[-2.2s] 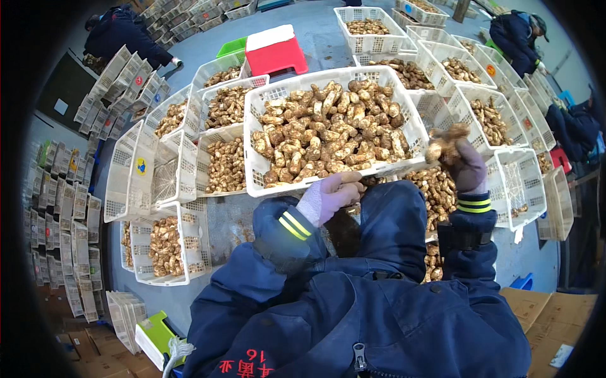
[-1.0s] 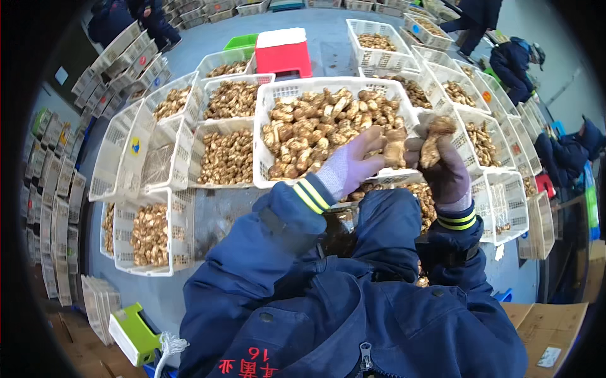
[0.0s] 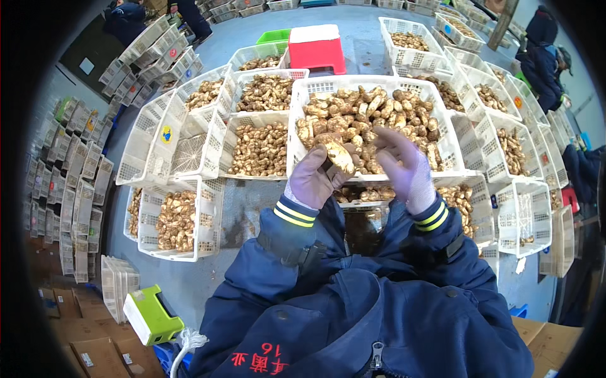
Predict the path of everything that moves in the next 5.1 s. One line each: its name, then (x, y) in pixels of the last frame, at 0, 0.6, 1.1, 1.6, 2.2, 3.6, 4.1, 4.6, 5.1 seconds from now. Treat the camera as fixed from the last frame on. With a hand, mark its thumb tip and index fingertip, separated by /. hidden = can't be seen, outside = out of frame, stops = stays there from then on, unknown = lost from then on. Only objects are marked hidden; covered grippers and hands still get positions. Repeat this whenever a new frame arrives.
mushroom with a broad brown cap: (336, 154) (361, 176) (283, 161) (234, 187) (222, 179) (224, 185) (232, 179) (222, 197) (230, 214)
left hand: (321, 149)/(338, 140) (348, 168)/(367, 171) (277, 164)/(288, 163) (235, 194)/(237, 187) (225, 189)/(224, 188) (231, 197)/(230, 192) (233, 193)/(232, 174) (220, 203)/(226, 185) (229, 217)/(231, 204)
right hand: (377, 160)/(376, 133) (367, 163)/(363, 153) (387, 147)/(385, 141) (379, 155)/(382, 152) (376, 155)/(378, 152) unknown

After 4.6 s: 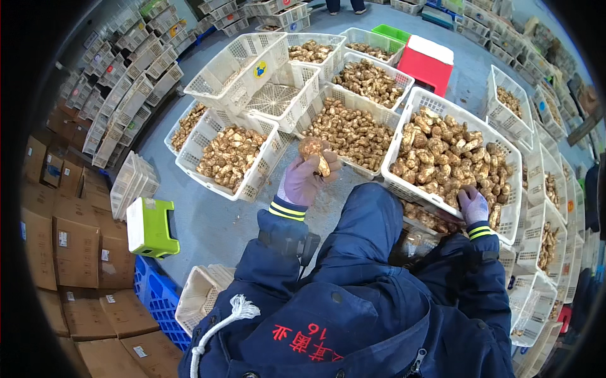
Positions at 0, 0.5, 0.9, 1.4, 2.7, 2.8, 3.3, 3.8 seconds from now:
mushroom with a broad brown cap: (315, 155) (303, 173) (305, 168) (310, 171) (306, 174) (305, 174) (308, 177) (267, 195)
left hand: (312, 159)/(323, 145) (301, 175)/(308, 165) (308, 177)/(310, 159) (305, 171)/(315, 159) (310, 173)/(307, 159) (310, 174)/(307, 159) (277, 164)/(304, 160) (254, 178)/(267, 179)

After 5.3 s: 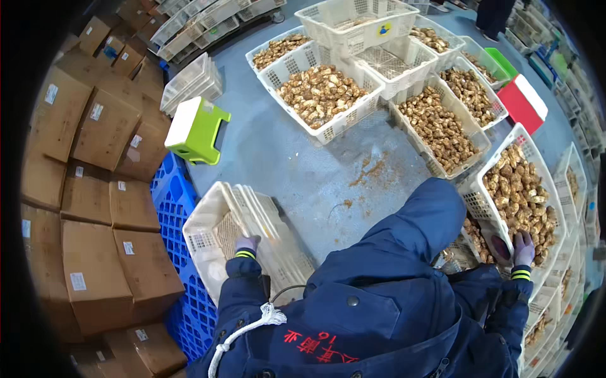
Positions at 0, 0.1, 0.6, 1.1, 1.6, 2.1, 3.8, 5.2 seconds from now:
empty white plastic crate: (232, 246) (227, 238) (248, 224) (261, 218) (255, 226) (252, 209) (201, 188) (461, 210)
stack of empty white crates: (275, 241) (269, 233) (291, 218) (293, 229) (296, 239) (298, 248) stops
left hand: (262, 235)/(252, 236) (252, 222)/(241, 227) (282, 212)/(273, 214) (238, 224)/(228, 228) (252, 263)/(245, 267) (254, 269)/(255, 267) (190, 261)/(188, 248) (320, 175)/(336, 184)
right hand: (521, 236)/(521, 233) (520, 234)/(521, 231) (513, 233)/(513, 233) (518, 205)/(523, 194) (437, 177)/(436, 159) (322, 174)/(322, 157) (285, 198)/(278, 176) (527, 230)/(533, 214)

